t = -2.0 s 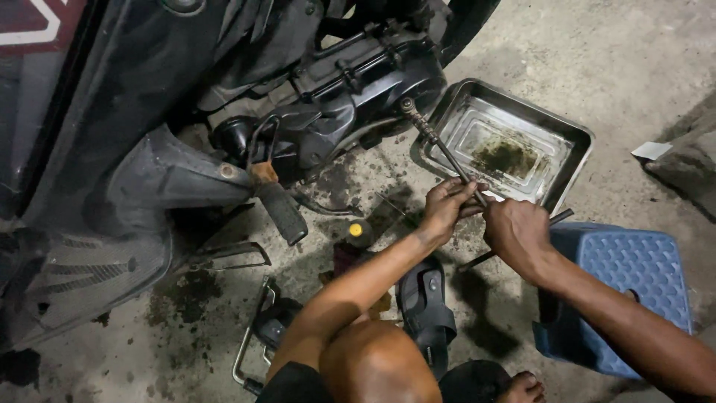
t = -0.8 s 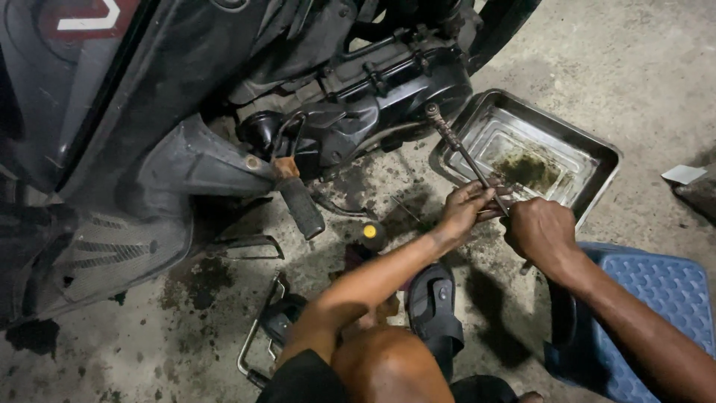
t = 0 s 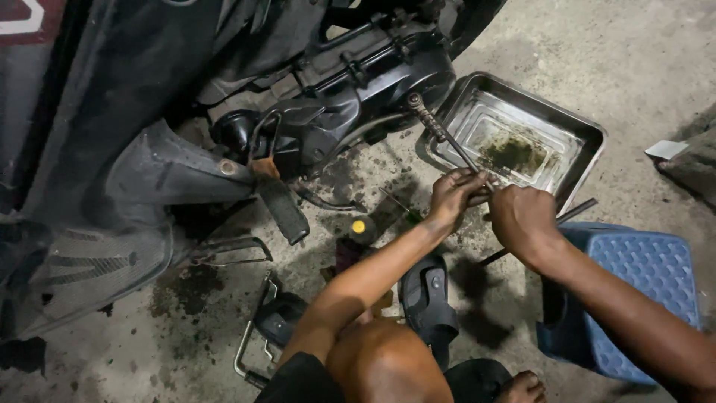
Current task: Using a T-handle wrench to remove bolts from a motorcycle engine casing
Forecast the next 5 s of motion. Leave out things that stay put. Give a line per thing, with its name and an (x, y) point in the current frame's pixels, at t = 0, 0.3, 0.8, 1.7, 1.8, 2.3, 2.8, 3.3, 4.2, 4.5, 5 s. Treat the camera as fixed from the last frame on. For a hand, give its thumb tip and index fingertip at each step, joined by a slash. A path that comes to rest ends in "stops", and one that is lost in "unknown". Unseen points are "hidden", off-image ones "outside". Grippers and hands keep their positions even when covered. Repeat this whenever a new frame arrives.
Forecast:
left hand: (487, 173)/(481, 174) (486, 171)/(475, 175) (481, 173)/(479, 166) (483, 161)/(482, 155) (482, 164)/(482, 152) (484, 160)/(480, 157) (487, 160)/(476, 164) (471, 160)/(474, 152) (479, 156)/(471, 159) (479, 155)/(468, 160) (477, 161)/(478, 154)
right hand: (502, 214)/(508, 220) (506, 206)/(510, 214) (510, 197)/(532, 201) (510, 201)/(517, 201) (518, 197)/(524, 199) (483, 225)/(494, 207) (508, 200)/(512, 207) (511, 202)/(517, 197) (513, 194)/(530, 188) (501, 206)/(505, 216) (509, 197)/(509, 207)

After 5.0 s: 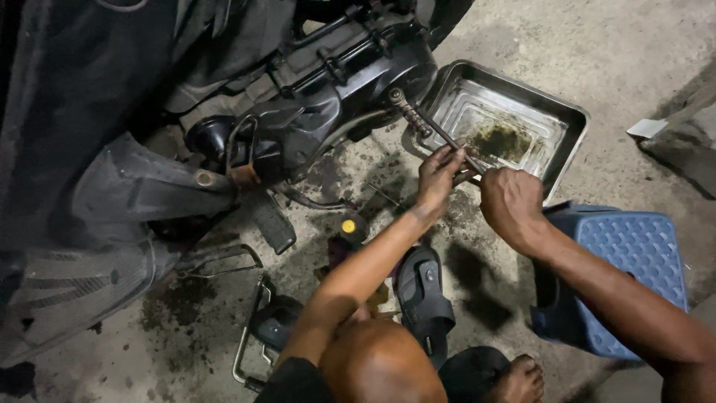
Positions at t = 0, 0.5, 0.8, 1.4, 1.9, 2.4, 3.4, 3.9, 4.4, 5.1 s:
right hand: (495, 184)/(495, 194) (501, 192)/(506, 196) (488, 202)/(487, 198) (489, 187)/(496, 192) (499, 180)/(509, 181) (490, 189)/(499, 194) (496, 189)/(508, 176) (499, 192)/(506, 196) (502, 182)/(509, 183) (495, 193)/(491, 184)

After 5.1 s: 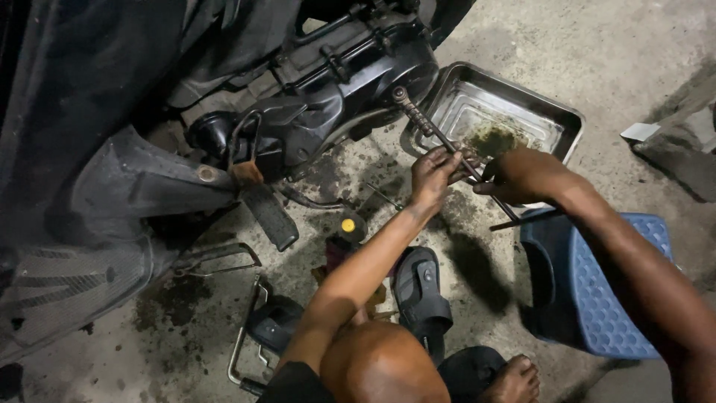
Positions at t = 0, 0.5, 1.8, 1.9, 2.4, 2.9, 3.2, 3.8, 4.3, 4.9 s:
right hand: (495, 193)/(490, 185) (491, 189)/(504, 189) (488, 182)/(497, 185) (492, 182)/(499, 184) (481, 178)/(515, 180) (497, 178)/(503, 182) (497, 175)/(502, 179) (502, 167)/(507, 171) (489, 182)/(501, 182) (490, 187)/(500, 183)

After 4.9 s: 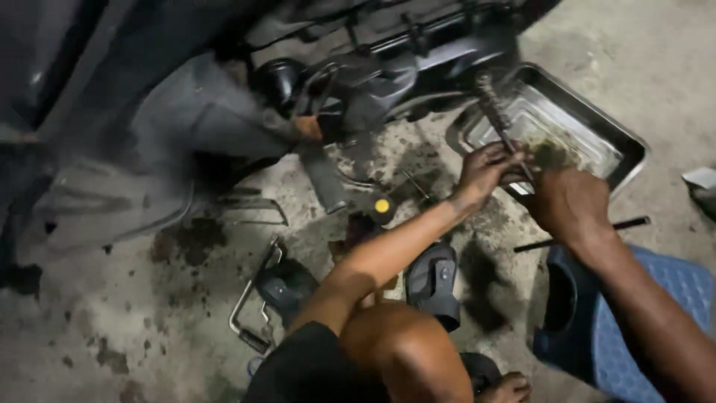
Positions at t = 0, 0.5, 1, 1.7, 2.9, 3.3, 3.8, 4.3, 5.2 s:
left hand: (522, 156)/(521, 147) (530, 147)/(531, 136) (522, 150)/(523, 139) (521, 150)/(523, 138) (523, 145)/(512, 146) (507, 151)/(509, 142) (519, 145)/(517, 138) (511, 147)/(512, 136) (517, 147)/(515, 137)
right hand: (539, 198)/(549, 197) (542, 165)/(557, 182) (546, 180)/(554, 195) (543, 180)/(553, 196) (539, 191)/(542, 198) (550, 196)/(556, 203) (535, 200)/(547, 204) (537, 199)/(553, 199) (548, 224)/(559, 237)

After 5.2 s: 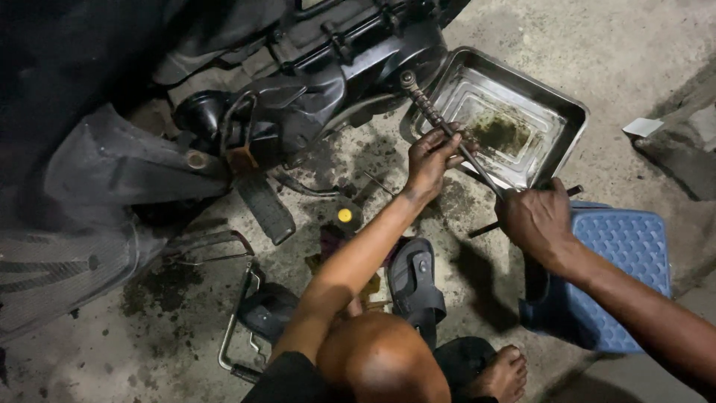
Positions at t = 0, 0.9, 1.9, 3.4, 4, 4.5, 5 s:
metal T-handle wrench: (470, 159) (469, 162) (468, 162) (465, 161) (464, 160) (464, 168) (456, 207)
left hand: (463, 134)/(459, 123) (449, 125)/(455, 119) (403, 105)/(390, 106) (416, 98)/(409, 94) (418, 98)/(407, 95) (426, 100)/(421, 100) (407, 142)/(413, 137)
right hand: (505, 202)/(518, 213) (513, 204)/(515, 216) (510, 205)/(517, 218) (503, 209)/(512, 219) (494, 212)/(510, 217) (502, 225)/(508, 225) (502, 260)/(513, 265)

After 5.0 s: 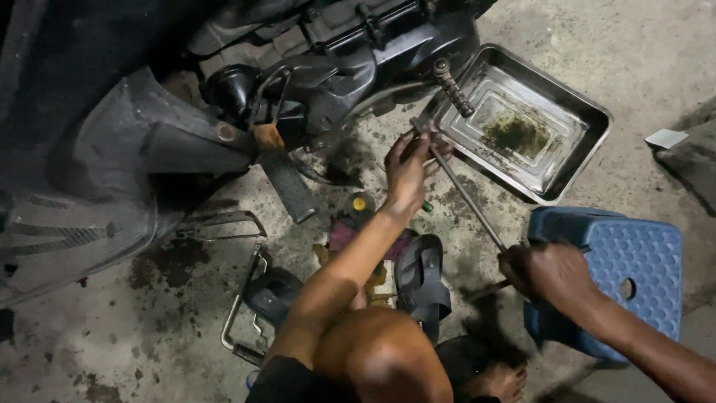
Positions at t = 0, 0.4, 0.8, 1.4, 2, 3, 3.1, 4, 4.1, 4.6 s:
metal T-handle wrench: (470, 204) (431, 203) (409, 197) (405, 195) (401, 187) (426, 185) (429, 179) (419, 189) (414, 184) (395, 189)
left hand: (427, 134)/(433, 130) (386, 136)/(389, 132) (373, 126)/(375, 124) (372, 125)/(376, 123) (394, 157)/(394, 149) (419, 153)/(421, 150) (422, 148)/(425, 146) (394, 180)/(378, 167) (377, 201)/(359, 180) (400, 230)/(382, 225)
right hand: (511, 260)/(521, 265) (463, 254)/(480, 273) (437, 251)/(456, 268) (428, 245)/(445, 266) (428, 239)/(444, 261) (419, 203)/(447, 206) (426, 196)/(452, 200) (410, 198)/(426, 198) (410, 198)/(429, 197) (392, 197)/(399, 193)

